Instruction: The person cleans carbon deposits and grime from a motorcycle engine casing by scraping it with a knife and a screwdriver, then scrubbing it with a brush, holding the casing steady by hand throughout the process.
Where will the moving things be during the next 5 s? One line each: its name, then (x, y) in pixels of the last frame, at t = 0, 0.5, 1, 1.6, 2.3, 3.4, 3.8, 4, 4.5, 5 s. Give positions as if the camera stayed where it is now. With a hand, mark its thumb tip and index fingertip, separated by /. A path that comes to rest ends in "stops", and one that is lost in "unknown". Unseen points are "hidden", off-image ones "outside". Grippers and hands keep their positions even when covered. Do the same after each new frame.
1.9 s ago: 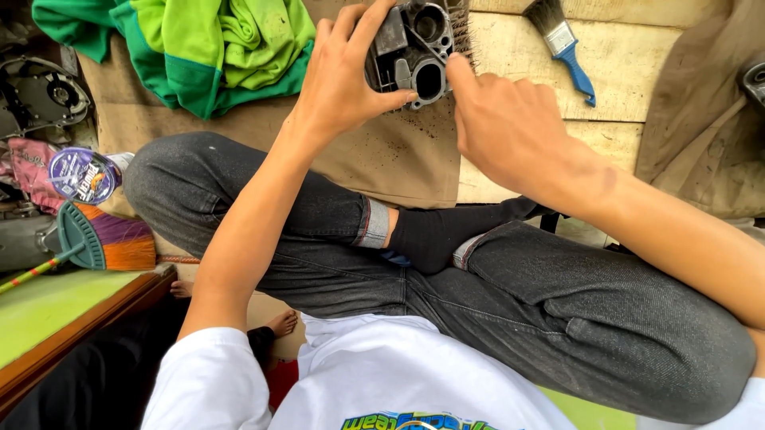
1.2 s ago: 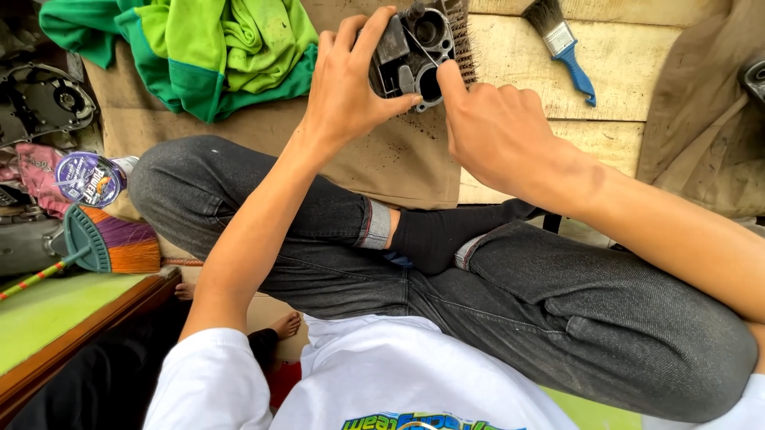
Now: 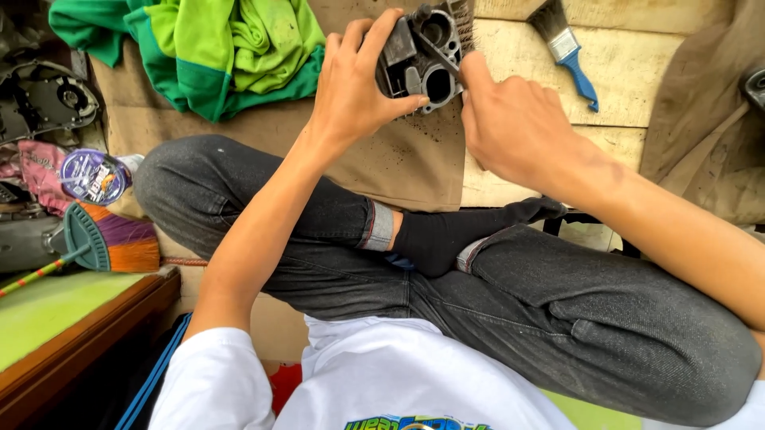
wooden-handled knife: (460, 72) (451, 72) (450, 77) (470, 80) (486, 49) (501, 17) (540, 20) (510, 51) (463, 92) (458, 73)
left hand: (416, 101)/(397, 12) (419, 100)/(392, 10) (432, 91)/(385, 10) (429, 96)/(384, 11) (428, 97)/(372, 22) (408, 103)/(381, 15) (406, 101)/(381, 14) (408, 102)/(383, 14) stops
right hand: (473, 101)/(480, 97) (467, 117)/(469, 98) (464, 113)/(466, 95) (477, 95)/(477, 78) (498, 70)/(496, 57) (515, 29)/(507, 22) (554, 36)/(553, 34) (535, 67)/(525, 48) (488, 138)/(473, 80) (484, 130)/(473, 63)

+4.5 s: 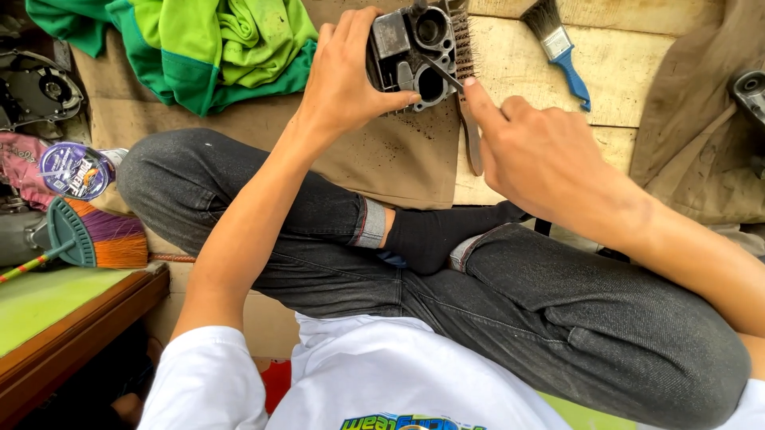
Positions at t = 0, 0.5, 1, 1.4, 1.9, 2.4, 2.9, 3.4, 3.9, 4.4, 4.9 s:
wooden-handled knife: (463, 88) (457, 68) (458, 86) (460, 89) (474, 103) (482, 79) (483, 83) (489, 82) (461, 68) (451, 94) (443, 82)
right hand: (487, 135)/(473, 76) (483, 127)/(473, 58) (484, 137)/(472, 66) (487, 124)/(476, 75) (504, 129)/(488, 99) (506, 116)/(486, 67) (516, 123)/(486, 70) (505, 105)/(480, 80) (481, 109)/(472, 59) (476, 146)/(466, 83) (454, 162)/(466, 71)

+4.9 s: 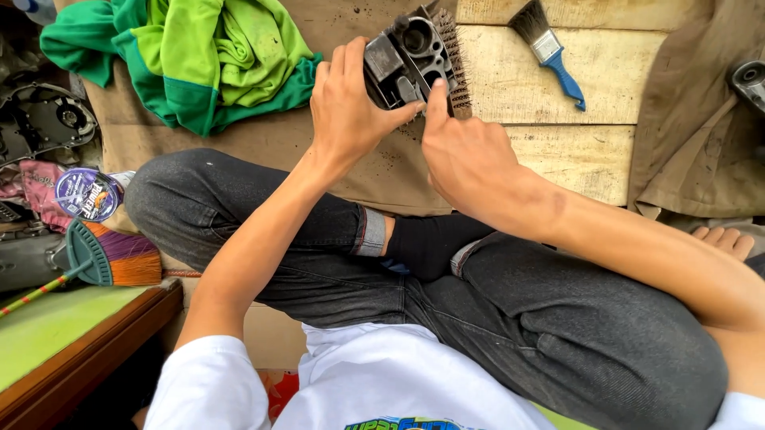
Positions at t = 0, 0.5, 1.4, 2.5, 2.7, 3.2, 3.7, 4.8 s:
wooden-handled knife: (428, 94) (420, 89) (424, 79) (423, 83) (421, 82) (430, 90) stops
right hand: (445, 171)/(449, 82) (433, 143)/(434, 83) (455, 141)/(439, 76) (453, 140)/(437, 83) (443, 138)/(430, 83) (453, 135)/(440, 85) (451, 143)/(441, 82) (451, 148)/(443, 81)

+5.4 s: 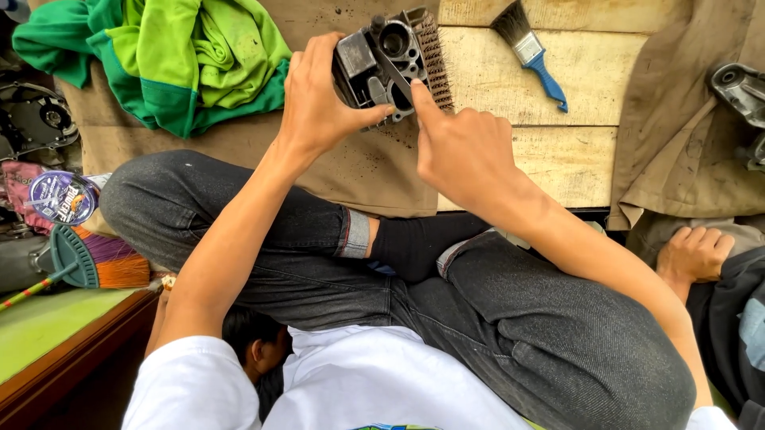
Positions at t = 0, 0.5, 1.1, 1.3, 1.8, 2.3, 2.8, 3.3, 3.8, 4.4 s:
wooden-handled knife: (410, 93) (405, 95) (411, 98) (406, 96) (402, 101) (422, 55) (416, 100) (410, 86) (412, 93) (570, 14)
left hand: (385, 107)/(345, 37) (385, 109)/(353, 37) (384, 113)/(354, 40) (384, 112)/(353, 38) (388, 107)/(346, 35) (388, 109)/(347, 37) (392, 110)/(350, 40) (397, 108)/(348, 43) (397, 108)/(350, 42) (386, 107)/(355, 24)
right hand: (430, 131)/(420, 81) (423, 141)/(414, 85) (426, 136)/(412, 101) (421, 136)/(407, 96) (427, 148)/(412, 97) (433, 128)/(424, 58) (433, 154)/(427, 94) (433, 144)/(423, 84) (427, 143)/(422, 86) (562, 33)/(566, 14)

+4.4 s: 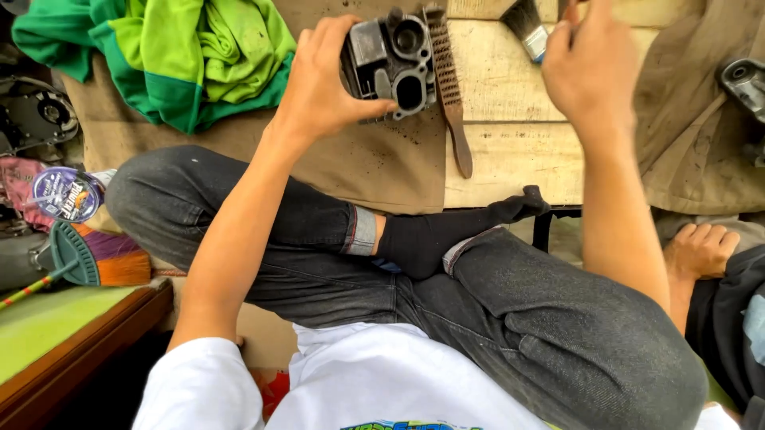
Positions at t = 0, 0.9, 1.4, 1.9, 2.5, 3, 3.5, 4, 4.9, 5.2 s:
wooden-handled knife: (570, 10) (532, 50) stops
blue-handled paintbrush: (535, 44) (540, 51) (462, 50) (375, 30) (401, 44) (388, 59) (408, 81) (427, 46) (438, 28) (431, 34)
right hand: (561, 30)/(565, 11) (547, 87)/(563, 71) (520, 77)/(512, 47) (410, 36)/(413, 18) (417, 42)/(406, 26) (413, 67)/(397, 46) (426, 91)/(412, 72) (451, 57)/(443, 42) (461, 34)/(447, 10) (473, 38)/(454, 23)

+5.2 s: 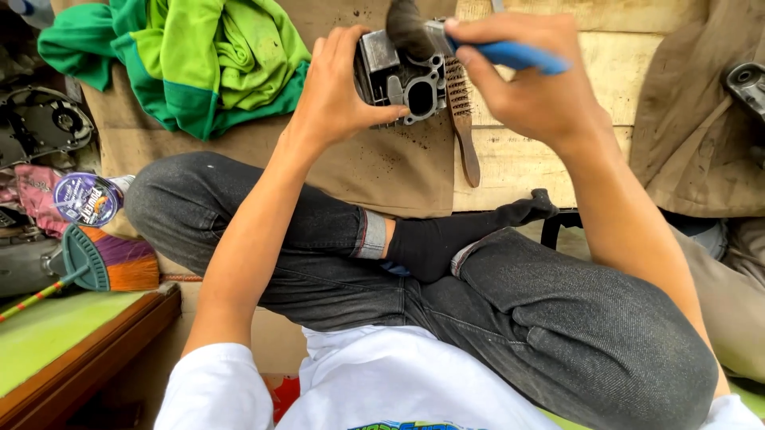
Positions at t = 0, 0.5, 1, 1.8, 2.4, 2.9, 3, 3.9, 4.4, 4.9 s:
grey metal engine casing: (400, 73) (401, 73) (396, 75) (397, 74) (400, 70) (406, 64) (406, 66) (411, 69) (389, 51) (339, 8)
blue-handled paintbrush: (447, 42) (417, 58) (420, 47) (414, 25) (416, 26) outside (459, 7) outside (460, 153) (410, 169)
left hand: (400, 110)/(367, 28) (402, 111)/(366, 31) (401, 112)/(367, 32) (400, 105)/(366, 23) (406, 102)/(367, 20) (406, 101)/(369, 20) (405, 101)/(367, 19) (408, 109)/(369, 24) (387, 75)/(349, 7) outside/(302, 9)
right hand: (484, 45)/(466, 31) (418, 77)/(416, 49) (424, 56)/(419, 38) (407, 30)/(406, 13) (409, 32)/(400, 13) outside (483, 3)/outside outside (469, 151)/(462, 138) (424, 163)/(421, 155)

